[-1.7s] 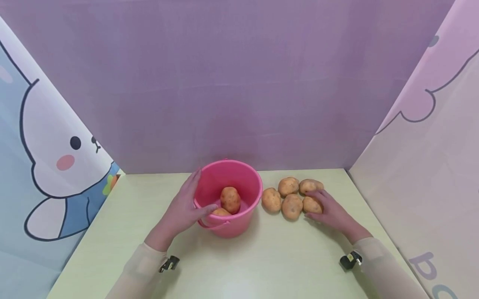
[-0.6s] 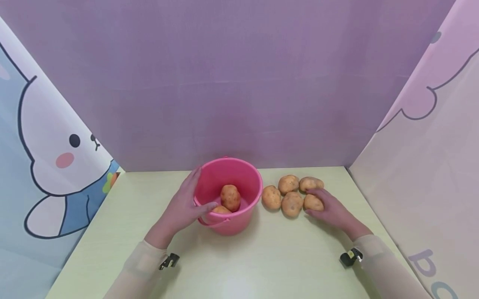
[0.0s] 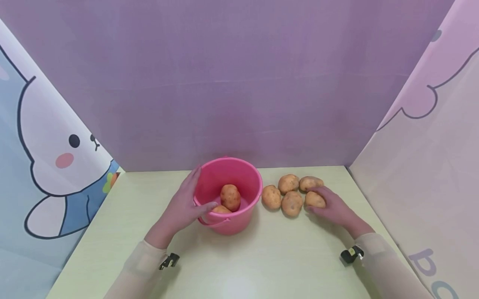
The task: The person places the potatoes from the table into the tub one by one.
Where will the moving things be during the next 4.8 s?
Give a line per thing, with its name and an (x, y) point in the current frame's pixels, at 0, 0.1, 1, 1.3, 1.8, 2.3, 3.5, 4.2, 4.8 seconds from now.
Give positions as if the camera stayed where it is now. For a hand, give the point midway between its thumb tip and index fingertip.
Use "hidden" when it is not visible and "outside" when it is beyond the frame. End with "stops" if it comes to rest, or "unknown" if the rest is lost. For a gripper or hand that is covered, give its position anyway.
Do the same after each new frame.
light brown potato: (316, 200) (316, 199) (314, 194) (313, 193) (309, 191) (306, 188) (298, 178) (294, 173) (286, 168)
right hand: (307, 198) (307, 197) (306, 193) (304, 192) (300, 190) (297, 188) (290, 179) (285, 173) (276, 168)

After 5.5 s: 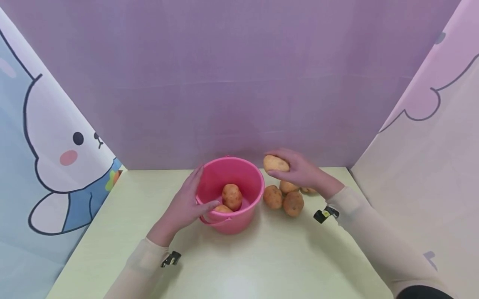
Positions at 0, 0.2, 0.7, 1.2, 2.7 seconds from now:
light brown potato: (275, 164) (273, 164) (264, 163) (255, 166) (238, 173)
right hand: (265, 164) (262, 164) (253, 165) (244, 169) (228, 176)

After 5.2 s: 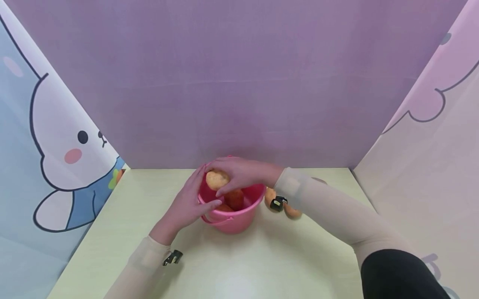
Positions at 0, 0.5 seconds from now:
light brown potato: (218, 179) (220, 196)

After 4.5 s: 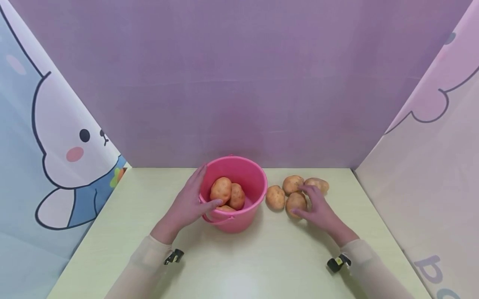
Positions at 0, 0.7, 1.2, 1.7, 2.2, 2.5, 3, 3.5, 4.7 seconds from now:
brown potato with dark spots: (296, 204) (296, 204) (296, 206) (295, 206) (296, 206) (297, 205) (299, 204) (301, 203) (299, 194)

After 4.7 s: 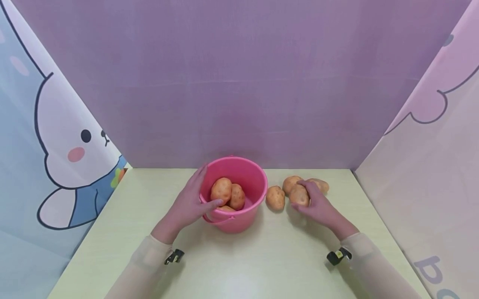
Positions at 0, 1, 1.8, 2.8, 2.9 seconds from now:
brown potato with dark spots: (299, 196) (297, 192) (294, 183) (286, 169) (285, 169)
right hand: (294, 194) (292, 189) (289, 180) (280, 169) (279, 168)

